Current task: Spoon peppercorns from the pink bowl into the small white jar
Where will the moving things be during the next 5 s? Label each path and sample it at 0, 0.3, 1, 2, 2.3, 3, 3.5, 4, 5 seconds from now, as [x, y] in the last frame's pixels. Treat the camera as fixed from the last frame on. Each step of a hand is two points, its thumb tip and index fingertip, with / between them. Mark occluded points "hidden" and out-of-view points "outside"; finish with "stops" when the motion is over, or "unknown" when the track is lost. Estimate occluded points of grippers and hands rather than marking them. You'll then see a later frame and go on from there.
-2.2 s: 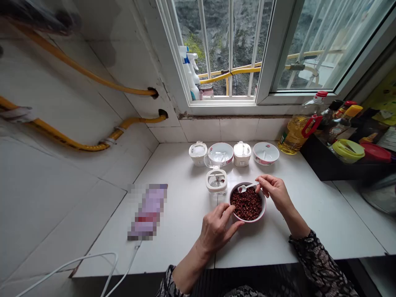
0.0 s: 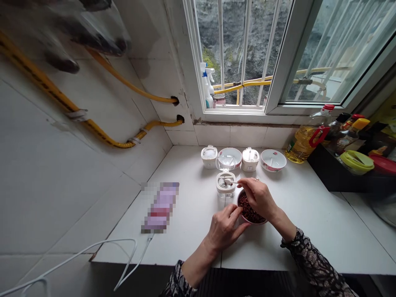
small white plastic spoon: [233, 182] [251, 182] [255, 192] [255, 190] [244, 177] [255, 189] [256, 192] [253, 178] [253, 192]
right hand: [242, 184]/[237, 184] [262, 179]/[258, 181] [264, 182]/[261, 187] [265, 182]/[263, 185] [257, 175]/[252, 176] [263, 181]/[259, 184] [263, 181]/[259, 185] [264, 172]/[261, 173] [258, 184]/[256, 188]

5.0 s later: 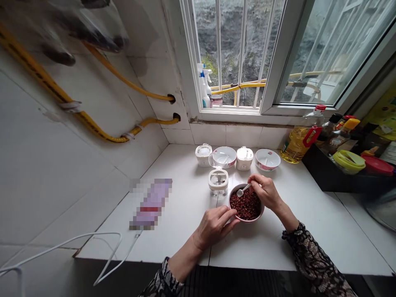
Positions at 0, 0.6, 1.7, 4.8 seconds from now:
right hand: [251, 181]/[248, 186] [256, 179]/[253, 182] [254, 181]/[251, 183] [291, 296]/outside

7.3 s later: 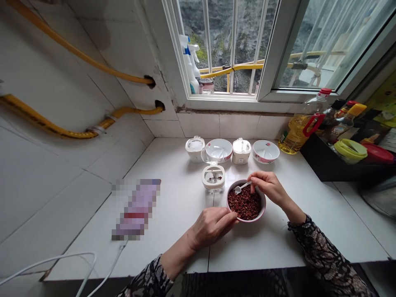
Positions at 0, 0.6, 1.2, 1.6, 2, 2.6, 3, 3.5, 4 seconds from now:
small white plastic spoon: [243, 186] [245, 184] [227, 172] [243, 174] [243, 188] [243, 189] [245, 190] [244, 192] [245, 187]
right hand: [249, 178]/[247, 183] [253, 175]/[250, 178] [238, 173]/[233, 173] [254, 171]/[252, 172] [250, 181]/[248, 187] [251, 180]/[249, 187] [253, 180]/[251, 186] [251, 181]/[250, 187] [254, 176]/[252, 181]

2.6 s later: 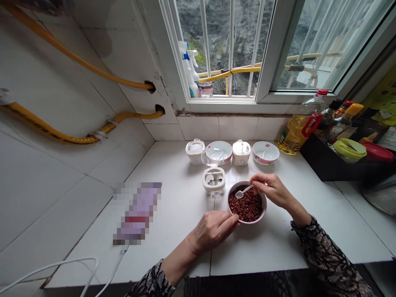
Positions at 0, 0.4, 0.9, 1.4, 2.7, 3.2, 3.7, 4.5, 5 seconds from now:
small white plastic spoon: [244, 191] [246, 191] [245, 193] [246, 188] [250, 187] [247, 190] [246, 192] [224, 179] [244, 186]
right hand: [252, 182]/[250, 189] [253, 181]/[252, 187] [251, 183]/[251, 189] [255, 178]/[253, 182] [258, 180]/[253, 187] [254, 179]/[252, 185] [253, 180]/[252, 184] [240, 182]/[232, 184] [253, 178]/[250, 183]

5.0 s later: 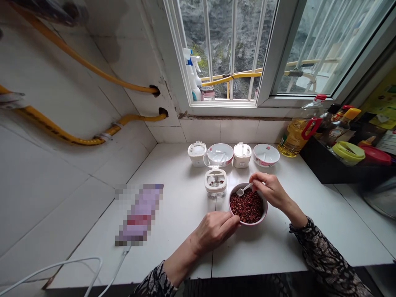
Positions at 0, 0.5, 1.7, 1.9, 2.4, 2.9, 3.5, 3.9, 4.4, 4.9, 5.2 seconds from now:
small white plastic spoon: [245, 188] [247, 188] [225, 182] [244, 181] [247, 189] [248, 188] [238, 176] [231, 176] [245, 189] stops
right hand: [254, 180]/[250, 185] [254, 180]/[251, 184] [240, 182]/[233, 185] [257, 173]/[252, 176] [255, 179]/[251, 184] [256, 177]/[254, 180] [251, 171]/[248, 173] [248, 177]/[241, 179] [254, 179]/[249, 185] [253, 179]/[250, 183] [254, 179]/[251, 182]

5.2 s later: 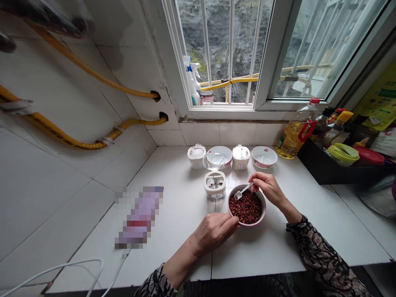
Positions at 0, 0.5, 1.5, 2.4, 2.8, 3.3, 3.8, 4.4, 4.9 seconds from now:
small white plastic spoon: [243, 191] [244, 190] [246, 187] [243, 190] [245, 190] [222, 182] [245, 192] stops
right hand: [252, 180]/[249, 183] [254, 179]/[251, 181] [253, 180]/[249, 184] [251, 180]/[248, 184] [253, 179]/[251, 182] [237, 181]/[232, 181] [252, 183]/[247, 188] [255, 179]/[251, 183] [253, 181]/[249, 184]

